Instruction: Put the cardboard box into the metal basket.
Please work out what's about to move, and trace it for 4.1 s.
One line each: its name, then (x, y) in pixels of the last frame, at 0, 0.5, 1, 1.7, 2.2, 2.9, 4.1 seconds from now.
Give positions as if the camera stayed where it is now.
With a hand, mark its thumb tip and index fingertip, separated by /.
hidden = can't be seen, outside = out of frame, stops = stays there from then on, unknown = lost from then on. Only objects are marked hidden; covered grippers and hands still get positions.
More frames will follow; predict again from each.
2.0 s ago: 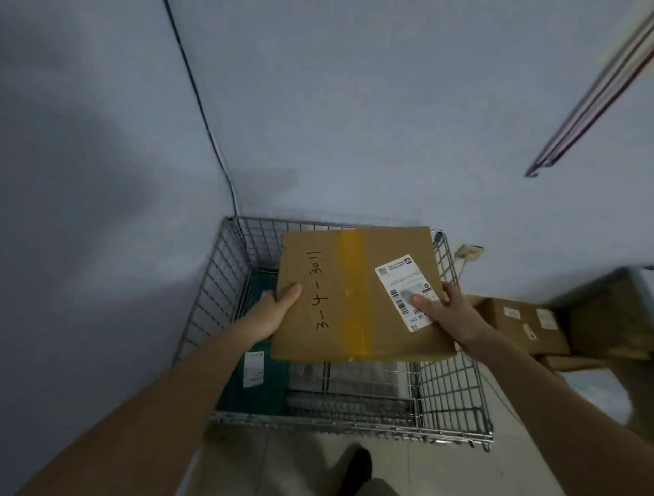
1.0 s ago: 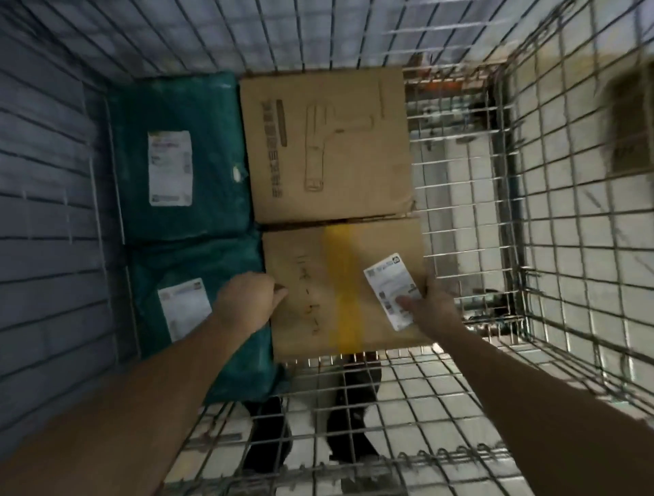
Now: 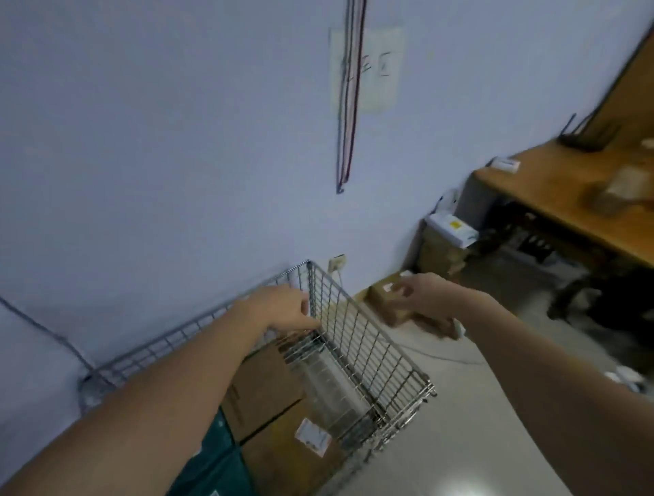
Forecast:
cardboard box marked 2-4 with three labels: (388, 297) (388, 297) (388, 297) (388, 297) (388, 297) (401, 300) (402, 246)
left hand: (320, 325)/(302, 321) (593, 304)/(556, 291) (599, 268)/(574, 263) (522, 203)/(503, 205) (451, 216)/(440, 221) (398, 291)/(396, 306) (414, 209)/(408, 234)
right hand: (386, 303)/(395, 296) outside outside (568, 201)/(556, 198) (489, 209)/(486, 212) (414, 282)/(417, 275) (448, 200)/(442, 205)

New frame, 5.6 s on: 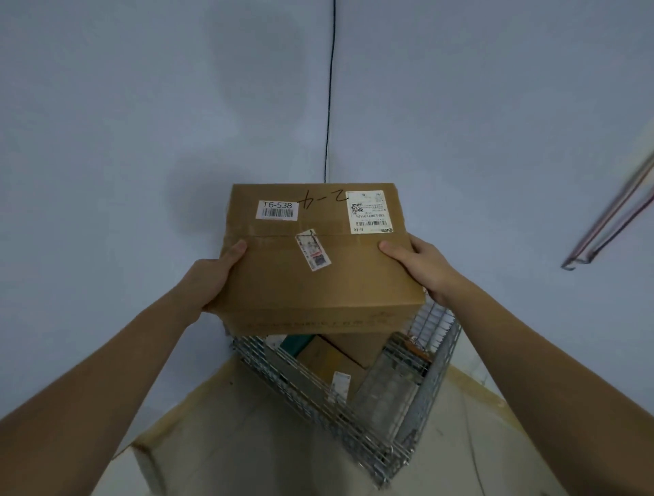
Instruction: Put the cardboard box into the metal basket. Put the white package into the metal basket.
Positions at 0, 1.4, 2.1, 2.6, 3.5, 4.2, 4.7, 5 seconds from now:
cardboard box marked 2-4 with three labels: (317, 256) (369, 304) (385, 378) (384, 393) (382, 387) stops
left hand: (246, 237)/(239, 266) (364, 266)/(360, 265) (407, 356)/(411, 350) (409, 371)/(419, 368) (387, 305)/(393, 302) (358, 204)/(373, 198) (517, 417)/(538, 393) outside
right hand: (380, 242)/(383, 233) (383, 337)/(387, 359) (386, 394)/(379, 418) (380, 419)/(370, 434) (399, 347)/(408, 360) (406, 288)/(427, 310) outside outside

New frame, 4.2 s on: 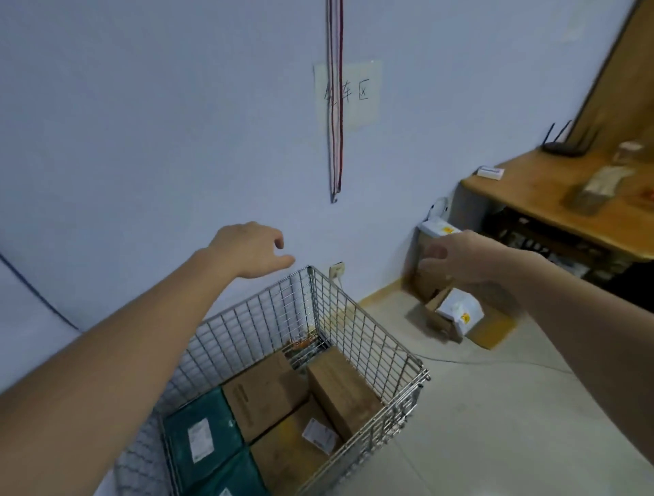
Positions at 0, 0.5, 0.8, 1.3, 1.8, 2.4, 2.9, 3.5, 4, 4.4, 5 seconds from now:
long white package with yellow sticker: (439, 228) (439, 228) (439, 228) (439, 228) (439, 228) (439, 228) (439, 228) (447, 230) (461, 184) (468, 158) (486, 199)
left hand: (296, 258)/(281, 247) (533, 244)/(503, 234) (552, 222)/(526, 217) (548, 197)/(530, 197) (517, 190)/(500, 193) (464, 196)/(455, 202) (448, 216)/(447, 222) (441, 230)/(442, 235) (452, 181)/(448, 187) (457, 151)/(446, 158) (486, 185)/(470, 200)
right hand: (418, 263)/(432, 261) (628, 250)/(624, 236) (627, 223)/(618, 213) (611, 189)/(605, 186) (556, 178)/(550, 179) (496, 184)/(492, 185) (467, 209)/(468, 213) (448, 225)/(448, 234) (458, 179)/(459, 183) (466, 148)/(463, 153) (483, 177)/(468, 184)

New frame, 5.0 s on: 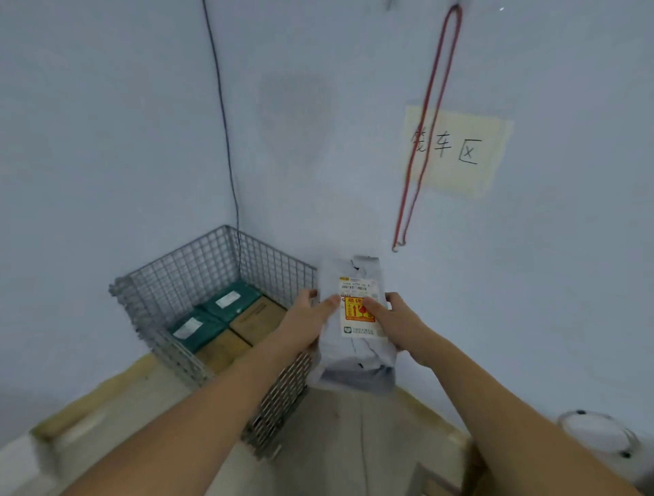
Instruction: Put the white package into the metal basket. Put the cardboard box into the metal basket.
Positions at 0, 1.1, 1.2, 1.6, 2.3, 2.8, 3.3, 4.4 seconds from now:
long white package with yellow sticker: (353, 322) (81, 250) (86, 238) (131, 215) (180, 287) (192, 318) stops
left hand: (339, 295)/(324, 296) (54, 228)/(50, 242) (63, 219)/(59, 231) (115, 202)/(118, 210) (178, 276)/(175, 280) (185, 314)/(182, 313) (187, 291)/(191, 291) (188, 280)/(219, 277)
right hand: (366, 294)/(374, 297) (83, 231)/(97, 236) (88, 221)/(103, 224) (133, 206)/(141, 205) (185, 286)/(190, 290) (193, 319)/(197, 323) (202, 300)/(209, 306) (171, 322)/(208, 339)

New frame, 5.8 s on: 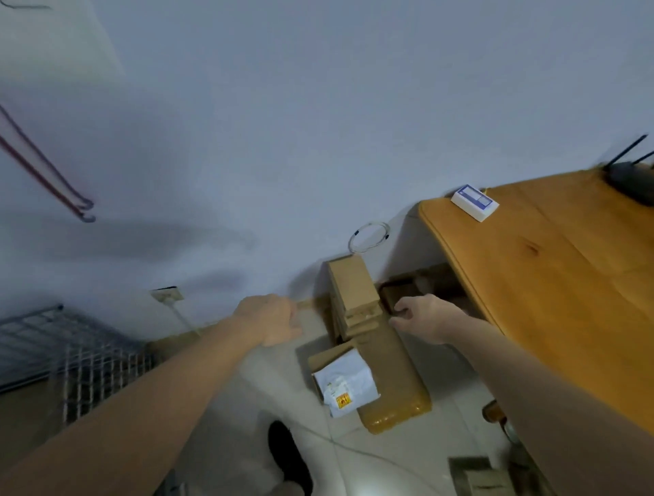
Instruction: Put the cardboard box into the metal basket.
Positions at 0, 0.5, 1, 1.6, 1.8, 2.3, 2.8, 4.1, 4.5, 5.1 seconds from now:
small plain cardboard box: (354, 285) (354, 285) (353, 284) (311, 225) (247, 223) outside hidden outside outside outside
left hand: (300, 327)/(292, 317) (323, 296)/(317, 294) (350, 282)/(345, 285) (287, 207)/(277, 216) (211, 202)/(201, 211) outside unknown
right hand: (387, 318)/(396, 306) (378, 286)/(385, 286) (359, 277)/(366, 280) (328, 219)/(326, 212) (262, 210)/(267, 202) outside unknown

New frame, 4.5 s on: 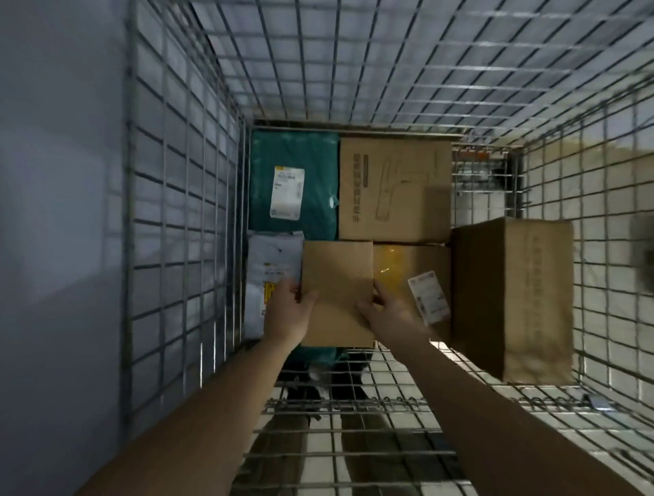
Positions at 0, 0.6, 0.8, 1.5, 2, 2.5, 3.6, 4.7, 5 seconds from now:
small plain cardboard box: (337, 292) (324, 307) stops
left hand: (313, 289)/(303, 292) (302, 320)/(273, 329) (308, 409)/(247, 389) unknown
right hand: (360, 302)/(370, 276) (369, 325)/(383, 299) (526, 482)/(517, 398) unknown

